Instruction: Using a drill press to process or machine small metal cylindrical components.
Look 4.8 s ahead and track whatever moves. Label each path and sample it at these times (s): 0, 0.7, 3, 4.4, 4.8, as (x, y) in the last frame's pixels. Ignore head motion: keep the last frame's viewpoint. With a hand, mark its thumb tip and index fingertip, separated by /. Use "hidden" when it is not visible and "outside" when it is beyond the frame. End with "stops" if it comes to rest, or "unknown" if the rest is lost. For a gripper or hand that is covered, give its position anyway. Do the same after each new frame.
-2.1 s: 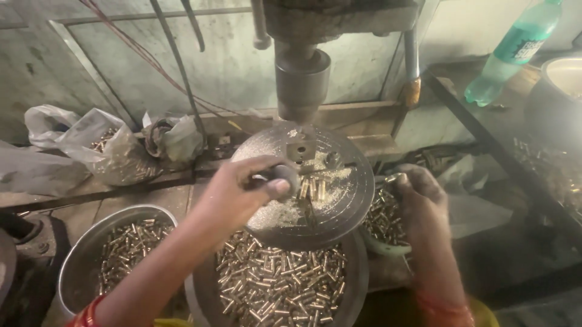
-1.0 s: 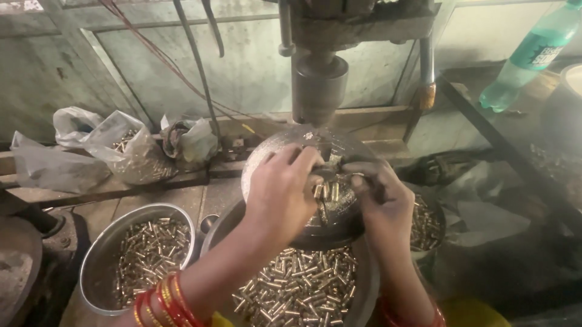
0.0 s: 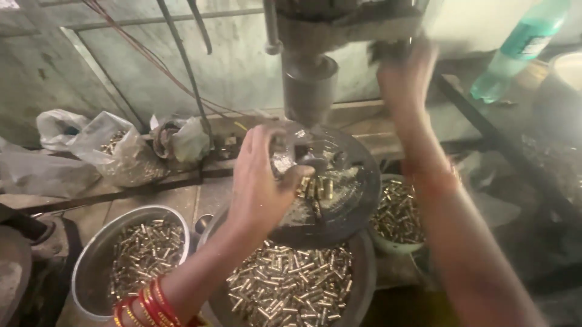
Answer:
round metal holder jig: (310, 164) (303, 186) (301, 167) (288, 175) (298, 173)
small brass cylinder: hidden hidden hidden (367, 160) (321, 169)
left hand: (306, 168)/(283, 137) (307, 197)/(314, 179) (299, 179)/(288, 129) (290, 182)/(300, 163) (297, 177)/(308, 164)
right hand: (386, 47)/(392, 41) (377, 189)/(372, 188) outside (382, 164)/(379, 153) (323, 170)/(319, 160)

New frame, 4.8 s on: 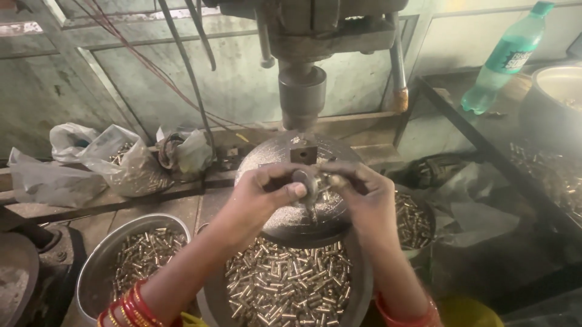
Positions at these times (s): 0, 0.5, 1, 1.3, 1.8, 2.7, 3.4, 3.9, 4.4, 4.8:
round metal holder jig: (305, 184) (308, 171) (309, 174) (311, 173) (311, 172) (300, 185) (293, 175) (301, 171) (302, 177) (301, 166)
left hand: (304, 188)/(314, 176) (293, 175)/(290, 155) (308, 176)/(282, 140) (309, 173)/(280, 149) (311, 179)/(313, 159) (299, 188)/(315, 171) (289, 178)/(295, 164) (301, 172)/(272, 127) (295, 185)/(278, 142) (304, 172)/(297, 152)
right hand: (328, 181)/(325, 172) (339, 181)/(331, 173) (378, 40)/(385, 20) (370, 40)/(373, 35) (374, 214)/(371, 212) (336, 182)/(334, 173) (336, 172)/(332, 163) (374, 129)/(390, 116) (371, 38)/(372, 38) (366, 157)/(363, 156)

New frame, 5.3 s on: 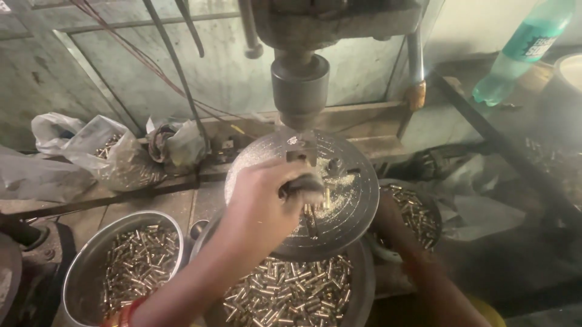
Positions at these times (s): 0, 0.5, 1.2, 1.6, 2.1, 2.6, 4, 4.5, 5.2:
round metal holder jig: (305, 187) (304, 185) (301, 192) (306, 174) (309, 168) (305, 174) (284, 187) (307, 191) (304, 179)
small brass cylinder: hidden (361, 180) (321, 185) hidden hidden hidden hidden hidden hidden
small brass cylinder: hidden hidden hidden hidden hidden hidden (389, 181) (326, 187) hidden
left hand: (315, 195)/(320, 181) (302, 190)/(316, 172) (301, 199)/(309, 180) (294, 187)/(303, 167) (310, 173)/(279, 118) (308, 182)/(284, 128) (286, 198)/(285, 175) (302, 191)/(315, 179) (290, 185)/(296, 172)
right hand: (367, 203)/(366, 203) (374, 185)/(373, 175) (331, 183)/(328, 171) (342, 183)/(337, 172) (366, 161)/(361, 152) (390, 39)/(408, 7) (392, 185)/(388, 184) (339, 193)/(335, 182) (339, 187)/(333, 176)

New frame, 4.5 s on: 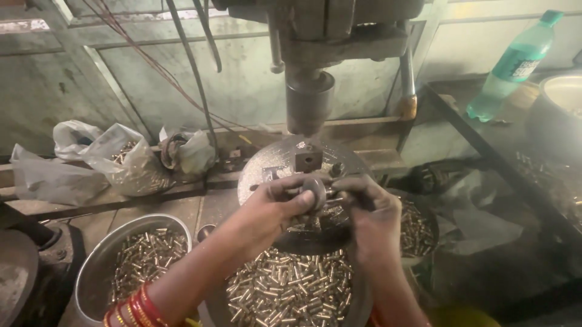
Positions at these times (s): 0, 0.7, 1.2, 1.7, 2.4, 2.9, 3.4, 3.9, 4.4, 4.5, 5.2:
round metal holder jig: (313, 194) (311, 183) (307, 174) (313, 179) (310, 177) (294, 187) (309, 195) (275, 185) (308, 179) stops
small brass cylinder: hidden hidden hidden hidden hidden (384, 191) (329, 193) (304, 174) hidden hidden hidden
left hand: (309, 194)/(321, 184) (298, 188)/(304, 176) (306, 177)/(284, 128) (310, 185)/(288, 146) (314, 183)/(312, 164) (297, 197)/(306, 178) (309, 201)/(321, 185) (276, 192)/(280, 168) (304, 185)/(306, 164) (303, 181)/(303, 163) (293, 187)/(283, 126)
right hand: (342, 197)/(338, 186) (342, 190)/(337, 181) (390, 82)/(421, 49) (377, 43)/(379, 43) (362, 220)/(363, 220) (395, 196)/(390, 189) (335, 188)/(332, 180) (301, 182)/(315, 193) (326, 196)/(324, 180) (327, 196)/(325, 182) (378, 41)/(382, 36)

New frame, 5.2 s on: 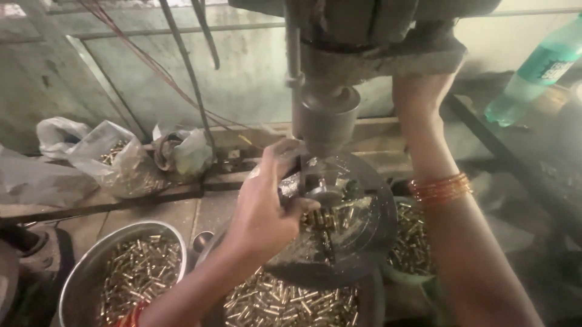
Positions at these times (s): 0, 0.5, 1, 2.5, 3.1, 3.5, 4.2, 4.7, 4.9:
round metal holder jig: (321, 197) (321, 191) (317, 192) (310, 199) (313, 206) (317, 193) (314, 195) (311, 193) (305, 192)
drill press feed lever with orange tip: (449, 100) (449, 100) (449, 100) (449, 100) (449, 100) (449, 100) (437, 91) (431, 86) (424, 93)
left hand: (303, 206)/(293, 138) (311, 197)/(311, 168) (322, 202)/(327, 183) (307, 202)/(325, 184) (312, 211)/(320, 196) (298, 195)/(311, 186) (316, 205)/(291, 155) (309, 194)/(279, 157) (305, 197)/(304, 179)
right hand: (402, 40)/(406, 34) (395, 155)/(386, 150) (370, 221)/(369, 222) (343, 203)/(340, 188) (341, 197)/(335, 187) (351, 197)/(348, 183) (398, 46)/(411, 27) (388, 104)/(387, 94) (380, 206)/(375, 205)

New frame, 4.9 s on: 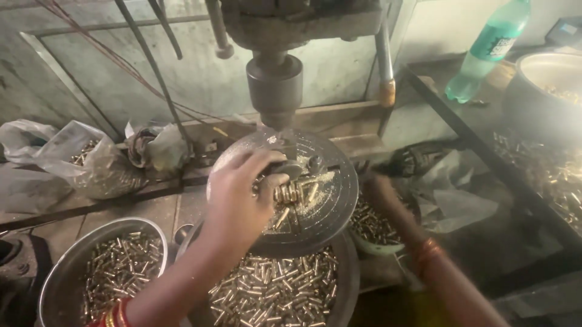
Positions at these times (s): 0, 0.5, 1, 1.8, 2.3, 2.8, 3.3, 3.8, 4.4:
round metal holder jig: (285, 170) (291, 167) (270, 191) (282, 174) (285, 166) (292, 172) (284, 168) (268, 184) (291, 177)
left hand: (285, 175)/(283, 157) (293, 169)/(295, 152) (270, 194)/(277, 177) (279, 175)/(286, 165) (289, 167)/(256, 116) (295, 172)/(264, 139) (286, 173)/(287, 150) (274, 192)/(276, 169) (290, 180)/(300, 173)
right hand: (361, 185)/(356, 185) (360, 203)/(357, 197) (347, 184)/(347, 176) (324, 177)/(320, 166) (364, 89)/(390, 53) (357, 16)/(361, 9) (358, 191)/(354, 190) (367, 192)/(361, 187) (329, 179)/(334, 166)

